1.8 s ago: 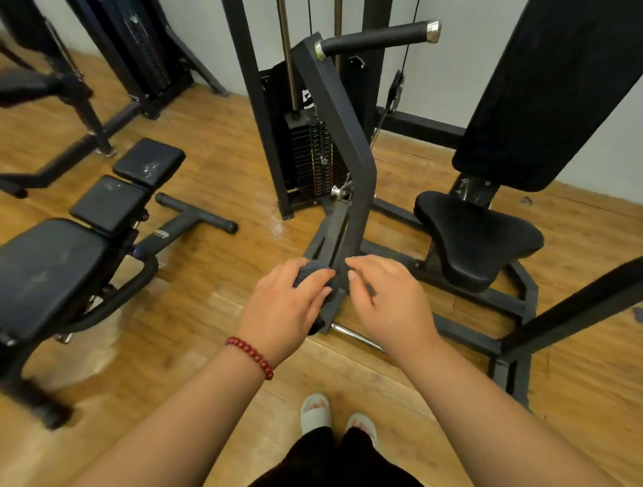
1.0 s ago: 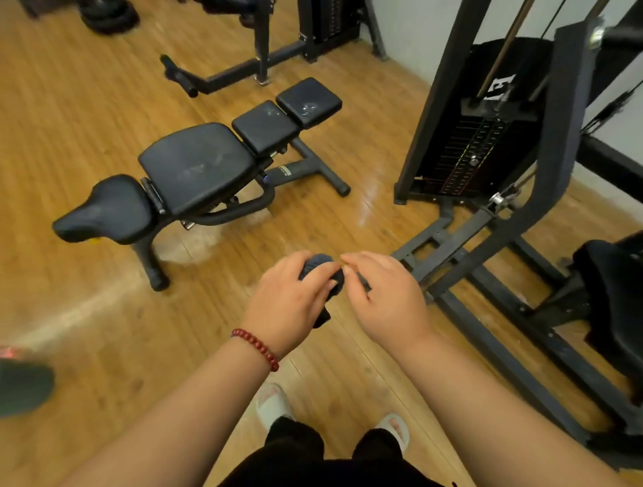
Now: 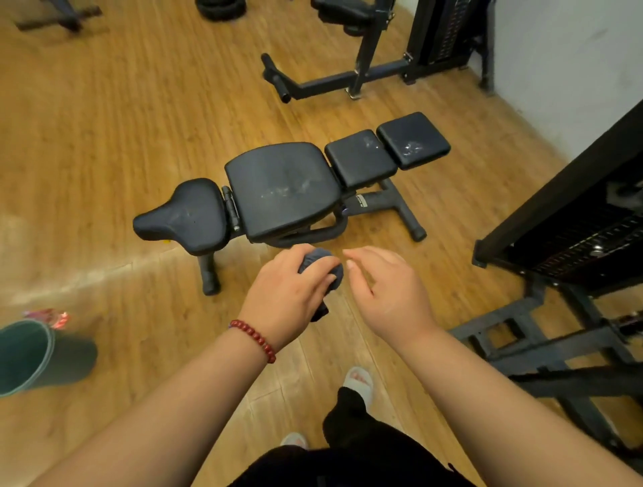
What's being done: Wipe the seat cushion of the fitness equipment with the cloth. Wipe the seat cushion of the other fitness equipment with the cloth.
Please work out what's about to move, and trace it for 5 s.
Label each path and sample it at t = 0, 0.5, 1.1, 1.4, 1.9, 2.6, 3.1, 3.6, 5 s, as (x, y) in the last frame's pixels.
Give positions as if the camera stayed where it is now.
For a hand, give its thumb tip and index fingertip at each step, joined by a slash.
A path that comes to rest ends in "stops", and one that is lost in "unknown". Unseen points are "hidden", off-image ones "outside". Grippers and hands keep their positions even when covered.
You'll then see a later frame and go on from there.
gray and purple cloth: (321, 269) (255, 206) (147, 145) (148, 124) (157, 151) (176, 206) (172, 211) (159, 214) (157, 209)
left hand: (327, 274)/(328, 261) (258, 204)/(261, 201) (144, 140)/(146, 126) (147, 127)/(144, 108) (126, 145)/(131, 133) (150, 207)/(160, 204) (143, 212)/(154, 209) (136, 218)/(145, 210) (135, 214)/(145, 211)
right hand: (353, 261)/(345, 255) (283, 194)/(277, 190) (157, 140)/(158, 138) (148, 115)/(152, 110) (161, 142)/(161, 132) (167, 207)/(181, 202) (173, 213)/(177, 206) (159, 218)/(165, 209) (161, 211)/(162, 207)

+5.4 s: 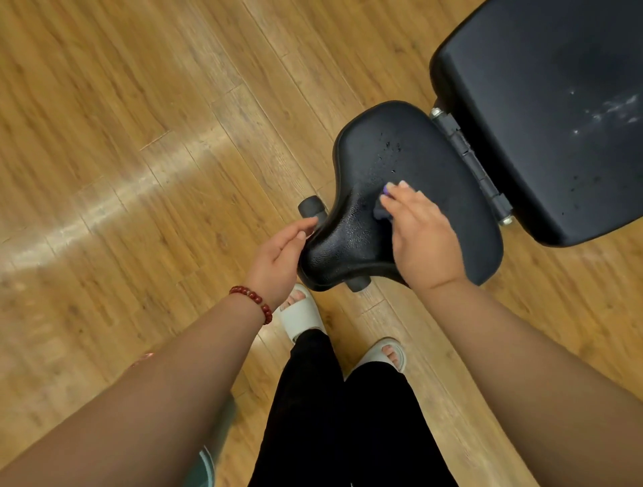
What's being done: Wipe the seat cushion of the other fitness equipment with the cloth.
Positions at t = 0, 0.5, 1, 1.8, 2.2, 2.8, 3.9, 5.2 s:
gray and purple cloth: (383, 206) (408, 220) (396, 237) (442, 245) (475, 228) (474, 249) (445, 208) (438, 204)
left hand: (300, 233)/(320, 221) (363, 217)/(367, 181) (384, 233)/(387, 199) (422, 235)/(419, 193) (420, 234)/(416, 193) (419, 235)/(416, 192) (390, 211)/(367, 159) (402, 197)/(373, 150)
right hand: (399, 219)/(386, 198) (416, 237)/(413, 215) (404, 263)/(401, 233) (443, 277)/(440, 245) (476, 249)/(489, 219) (471, 267)/(483, 239) (442, 223)/(442, 195) (448, 219)/(443, 190)

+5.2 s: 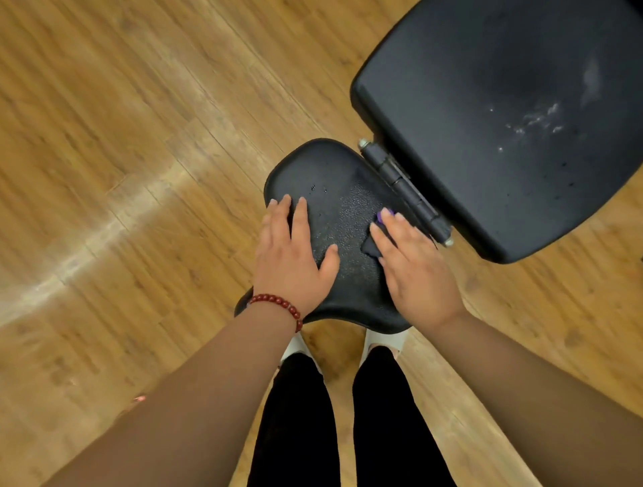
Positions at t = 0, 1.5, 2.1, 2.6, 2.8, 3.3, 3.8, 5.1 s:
gray and purple cloth: (373, 239) (351, 201) (326, 197) (292, 250) (293, 198) (270, 207) (267, 230) (273, 166)
left hand: (331, 241)/(296, 197) (332, 236)/(290, 199) (285, 262)/(255, 231) (270, 275)/(264, 254) (268, 278)/(264, 255) (267, 282)/(264, 264) (269, 280)/(266, 260) (280, 147)/(289, 132)
right hand: (383, 255)/(377, 224) (363, 214)/(350, 186) (335, 210)/(324, 187) (308, 256)/(285, 243) (301, 213)/(288, 192) (284, 218)/(272, 201) (286, 236)/(266, 220) (282, 150)/(276, 151)

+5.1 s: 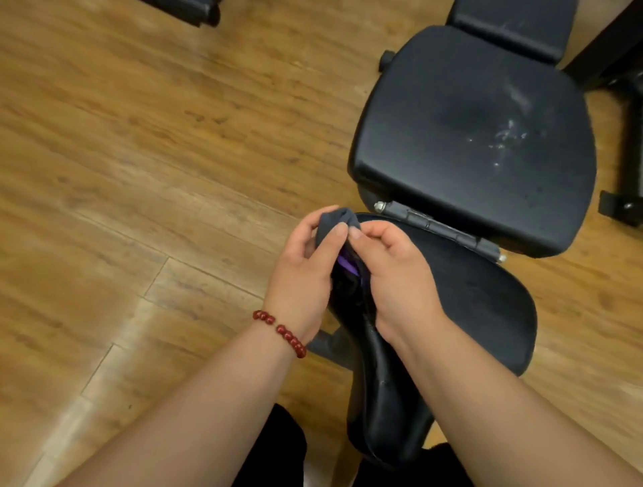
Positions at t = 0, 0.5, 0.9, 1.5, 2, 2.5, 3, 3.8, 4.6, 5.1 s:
gray and purple cloth: (343, 251) (309, 245) (319, 240) (321, 236) (336, 216) (329, 224) (313, 251) (311, 270) (342, 328) (352, 357)
left hand: (342, 230)/(344, 213) (305, 216)/(302, 203) (329, 227)/(340, 226) (333, 218)/(345, 223) (347, 209)/(358, 218) (340, 214)/(352, 219) (316, 244)/(330, 246) (307, 269)/(308, 256) (361, 345)/(347, 303) (357, 349)/(367, 351)
right hand: (347, 232)/(343, 234) (360, 239)/(351, 232) (358, 258)/(352, 243) (354, 275)/(351, 241) (356, 274)/(352, 242) (358, 272)/(351, 244) (358, 278)/(351, 246) (359, 286)/(346, 262) (373, 324)/(360, 292) (375, 326)/(361, 295)

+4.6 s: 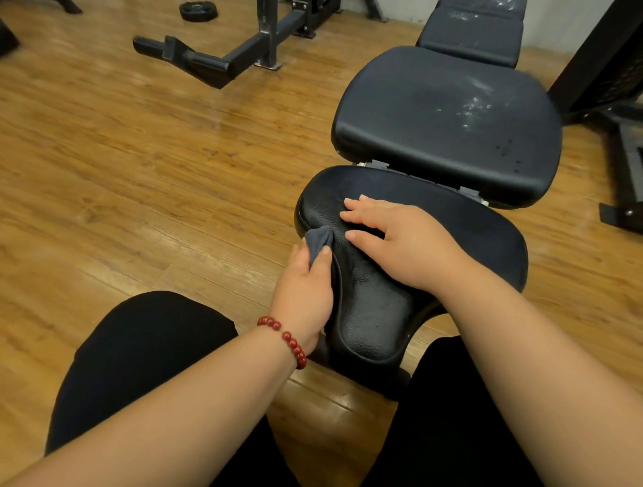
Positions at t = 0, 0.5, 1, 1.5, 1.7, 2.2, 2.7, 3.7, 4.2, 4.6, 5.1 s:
gray and purple cloth: (318, 244) (327, 261) (323, 269) (323, 276) (321, 290) (320, 313) (322, 325) (329, 388) (413, 377) (417, 357) (422, 356)
left hand: (334, 241)/(327, 233) (333, 258)/(340, 250) (329, 265)/(337, 257) (329, 272)/(335, 271) (329, 284)/(333, 281) (331, 294)/(346, 289) (333, 293)/(345, 296) (326, 329)/(326, 331) (352, 298)/(375, 295) (372, 317)/(392, 285) (373, 322)/(395, 289)
right hand: (347, 230)/(335, 207) (348, 229)/(336, 208) (344, 235)/(328, 213) (345, 243)/(330, 217) (347, 241)/(337, 222) (357, 241)/(344, 235) (364, 268)/(348, 252) (377, 286)/(361, 265) (446, 325)/(444, 314) (440, 339)/(434, 305) (426, 328)/(418, 334)

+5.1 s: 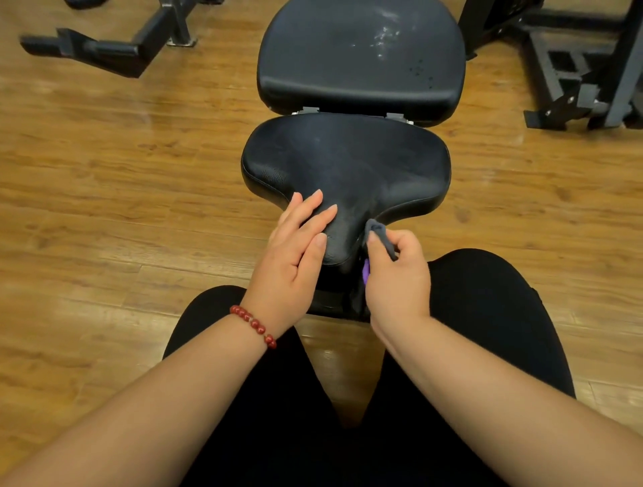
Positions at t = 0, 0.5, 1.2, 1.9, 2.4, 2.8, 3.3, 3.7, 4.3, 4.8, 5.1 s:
gray and purple cloth: (373, 253) (365, 268) (369, 262) (384, 246) (374, 252) (404, 233) (415, 230) (430, 222) (444, 198) (448, 185) (449, 181)
left hand: (322, 231)/(335, 202) (322, 230)/(335, 202) (335, 226)/(347, 201) (351, 220)/(359, 191) (373, 205)/(381, 172) (386, 195)/(392, 158) (386, 195)/(394, 159) (419, 172)/(416, 134) (417, 170)/(416, 131) (427, 165)/(424, 125) (430, 163)/(425, 125)
right hand: (371, 231)/(366, 237) (378, 225)/(356, 239) (371, 233)/(373, 227) (392, 220)/(392, 217) (380, 223)/(380, 222) (423, 206)/(425, 206) (440, 199)/(444, 197) (448, 186)/(450, 183) (451, 162)/(452, 160) (449, 152)/(453, 149) (447, 148)/(451, 147)

